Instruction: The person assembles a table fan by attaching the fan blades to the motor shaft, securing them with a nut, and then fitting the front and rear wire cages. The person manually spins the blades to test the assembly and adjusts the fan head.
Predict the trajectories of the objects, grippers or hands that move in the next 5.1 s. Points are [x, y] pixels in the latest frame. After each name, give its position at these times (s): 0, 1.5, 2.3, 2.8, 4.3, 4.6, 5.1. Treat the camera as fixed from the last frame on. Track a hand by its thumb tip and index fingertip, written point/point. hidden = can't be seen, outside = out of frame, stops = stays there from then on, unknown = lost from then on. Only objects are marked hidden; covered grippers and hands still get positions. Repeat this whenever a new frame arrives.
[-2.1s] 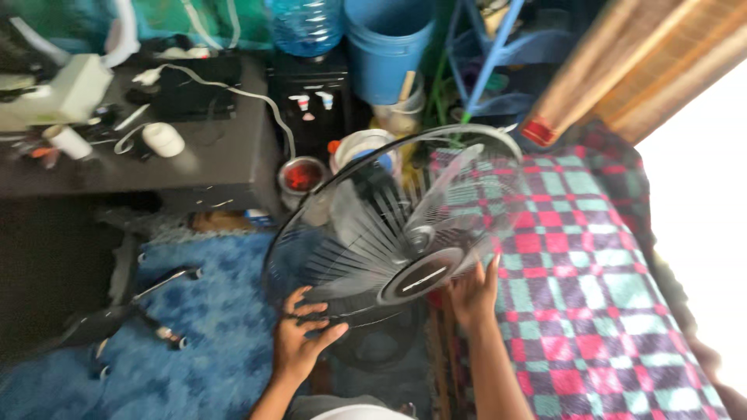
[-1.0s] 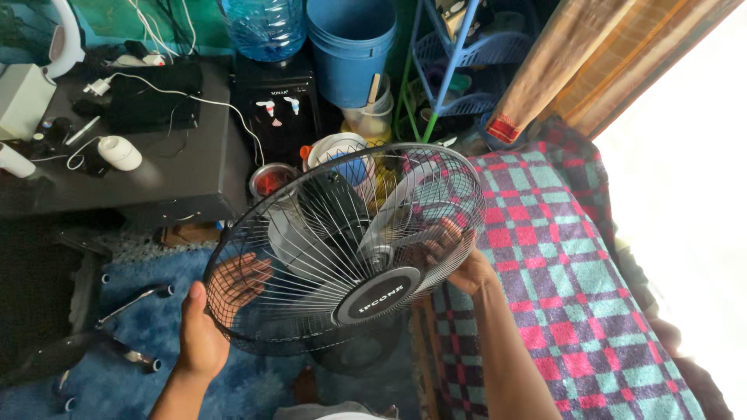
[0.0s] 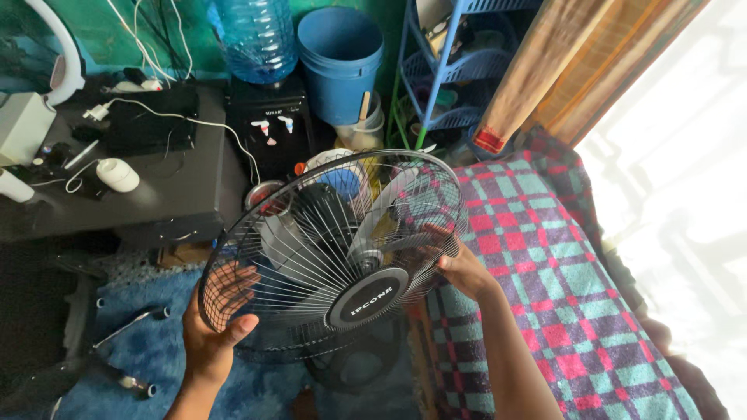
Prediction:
black pedestal fan: [338, 239] [343, 246] [340, 243] [341, 251] [414, 268] [422, 284] [423, 297]
front wire fan cage with logo: [369, 300] [370, 304] [367, 296] [362, 306] [452, 314] [459, 331] [455, 352]
black power cord with plug: hidden hidden hidden hidden hidden [351, 260] [351, 277]
left hand: [255, 316]/[234, 264] [277, 303]/[240, 246] [300, 282]/[261, 206] [277, 297]/[222, 226] [312, 262]/[319, 261] [338, 263]/[350, 253] [348, 281]/[350, 280]
right hand: [442, 260]/[425, 226] [413, 247]/[424, 149] [403, 242]/[410, 156] [464, 202]/[454, 170] [437, 319]/[423, 307] [406, 354]/[397, 342] [340, 382]/[327, 374]

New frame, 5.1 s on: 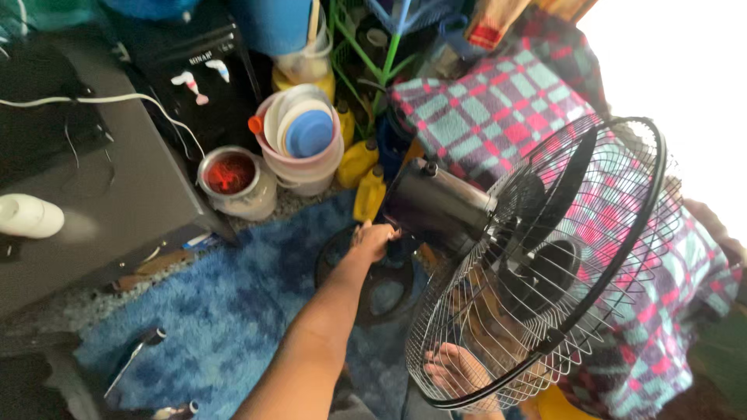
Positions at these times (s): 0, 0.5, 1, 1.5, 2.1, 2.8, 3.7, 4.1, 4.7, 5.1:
black pedestal fan: [496, 233] [490, 239] [488, 225] [506, 229] [541, 266] stops
front wire fan cage with logo: [549, 275] [548, 273] [547, 259] [564, 255] [624, 316] stops
black power cord with plug: [391, 233] [385, 235] [375, 314] [419, 412] outside outside outside outside outside outside
left hand: [390, 239]/[390, 236] [395, 231]/[389, 241] [378, 312]/[386, 330] [395, 400]/[439, 389] outside outside outside outside outside outside
right hand: [453, 343]/[432, 339] [466, 327]/[420, 317] [469, 313]/[427, 300] [488, 311]/[436, 304] outside outside outside outside outside outside

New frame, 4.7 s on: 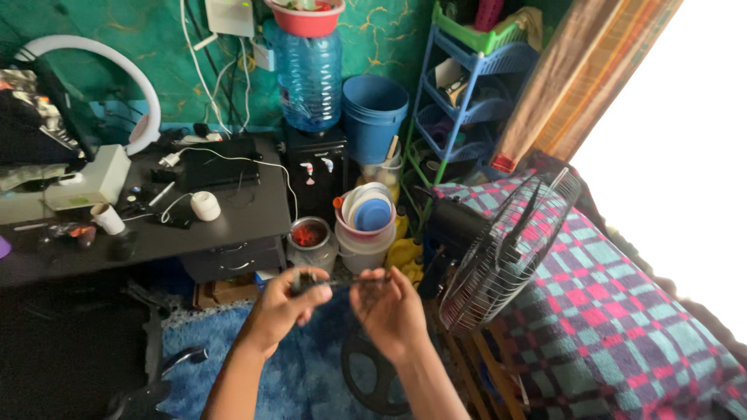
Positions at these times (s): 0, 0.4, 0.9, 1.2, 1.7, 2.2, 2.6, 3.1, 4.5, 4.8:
black power cord with plug: [321, 283] [322, 274] [398, 288] [418, 282] [390, 266] [342, 223] [355, 212] [315, 171] [364, 298] [360, 375]
left hand: [328, 292]/[327, 278] [315, 268]/[319, 248] [401, 299]/[395, 283] [417, 289]/[413, 279] [403, 271]/[396, 262] [350, 222]/[341, 212] [354, 216]/[357, 209] [309, 176]/[331, 187] [358, 301]/[352, 307] [359, 371]/[358, 376]
right hand: [394, 267]/[378, 275] [356, 324]/[338, 355] [419, 317]/[396, 329] [432, 316]/[414, 322] [417, 322]/[403, 341] [371, 307]/[358, 329] [349, 278]/[333, 289] [339, 307]/[340, 329] [368, 366]/[356, 342] [375, 384]/[370, 385]

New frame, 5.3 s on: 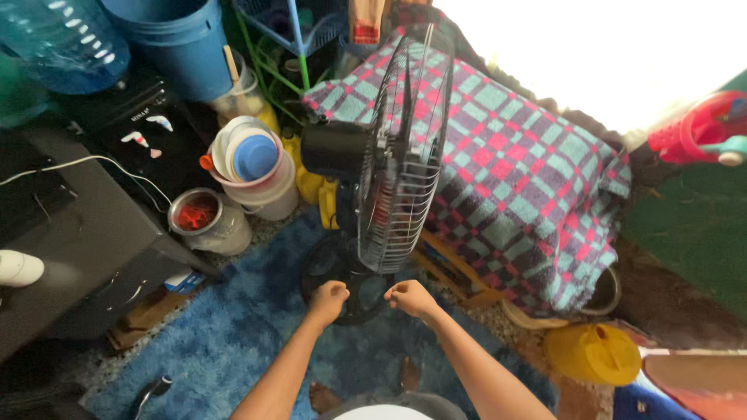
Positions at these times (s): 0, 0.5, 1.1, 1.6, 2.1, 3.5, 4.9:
black pedestal fan: [373, 163] [373, 163] [365, 158] [276, 125] [273, 127] [260, 99] [341, 113]
front wire fan cage with logo: [418, 163] [418, 163] [422, 164] [324, 128] [325, 135] [281, 112] [385, 128]
left hand: [348, 291]/[345, 285] [329, 277]/[331, 268] [411, 186]/[343, 132] [231, 135]/[190, 96] [226, 139]/[192, 103] [210, 28]/outside [336, 71]/[277, 69]
right hand: [394, 296]/[388, 300] [422, 252]/[416, 252] [419, 194]/[398, 209] [355, 172]/[344, 191] [352, 178]/[332, 192] [323, 63]/[347, 47] [376, 9]/[376, 15]

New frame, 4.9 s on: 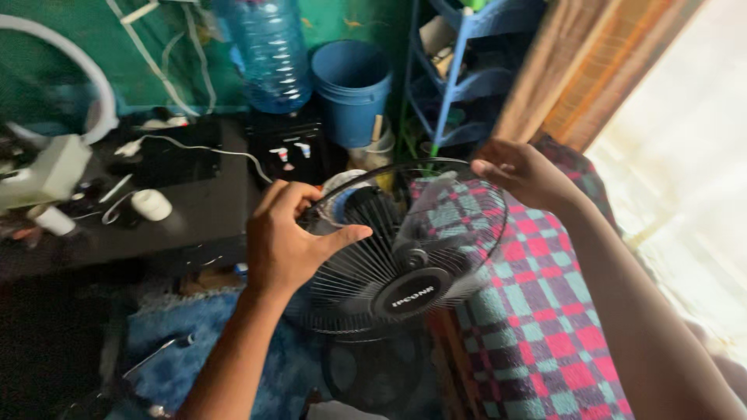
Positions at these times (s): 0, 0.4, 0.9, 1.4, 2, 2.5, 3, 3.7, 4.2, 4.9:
black pedestal fan: [391, 245] [389, 257] [389, 255] [401, 251] [410, 252] [324, 237] [178, 239] outside [72, 223] [304, 233]
front wire fan cage with logo: [412, 295] [416, 307] [416, 307] [420, 306] [412, 306] [427, 299] [408, 304] [391, 303] [392, 294] [393, 295]
left hand: [369, 231]/[321, 200] [367, 260]/[314, 224] [345, 245]/[298, 231] [364, 262]/[305, 236] [341, 262]/[301, 228] [285, 305]/[267, 259] [236, 337]/[229, 298] [266, 352]/[262, 339] [273, 351]/[270, 348] [298, 253]/[268, 148]
right hand: [476, 168]/[481, 169] [476, 168]/[474, 176] [481, 158]/[473, 176] [483, 163]/[485, 177] [496, 258]/[503, 242] [456, 301]/[445, 295] [412, 323]/[409, 315] [416, 328]/[398, 311] [404, 333]/[396, 313] [371, 330]/[368, 324]

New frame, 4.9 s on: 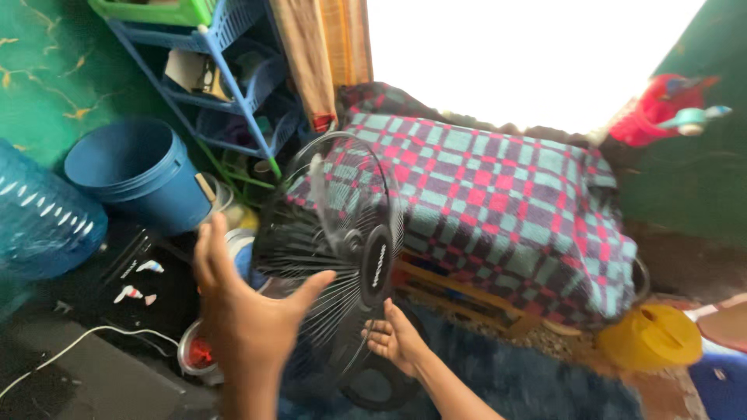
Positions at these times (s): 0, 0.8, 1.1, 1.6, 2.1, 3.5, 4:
black pedestal fan: [327, 245] [332, 226] [337, 222] [342, 215] [345, 219] [340, 255] [355, 249]
front wire fan cage with logo: [376, 266] [351, 267] [355, 268] [363, 269] [369, 252] [403, 255] [425, 251]
left hand: [327, 273]/[217, 218] [260, 277]/[203, 243] [271, 272]/[213, 238] [286, 263]/[228, 231] [304, 231]/[249, 205] [337, 270]/[269, 229] [389, 312]/[360, 264]
right hand: [391, 301]/[380, 305] [383, 183]/[378, 191] [385, 184]/[378, 194] [393, 184]/[392, 194] [400, 230]/[380, 242] [425, 265]/[394, 273] [439, 262]/[416, 267]

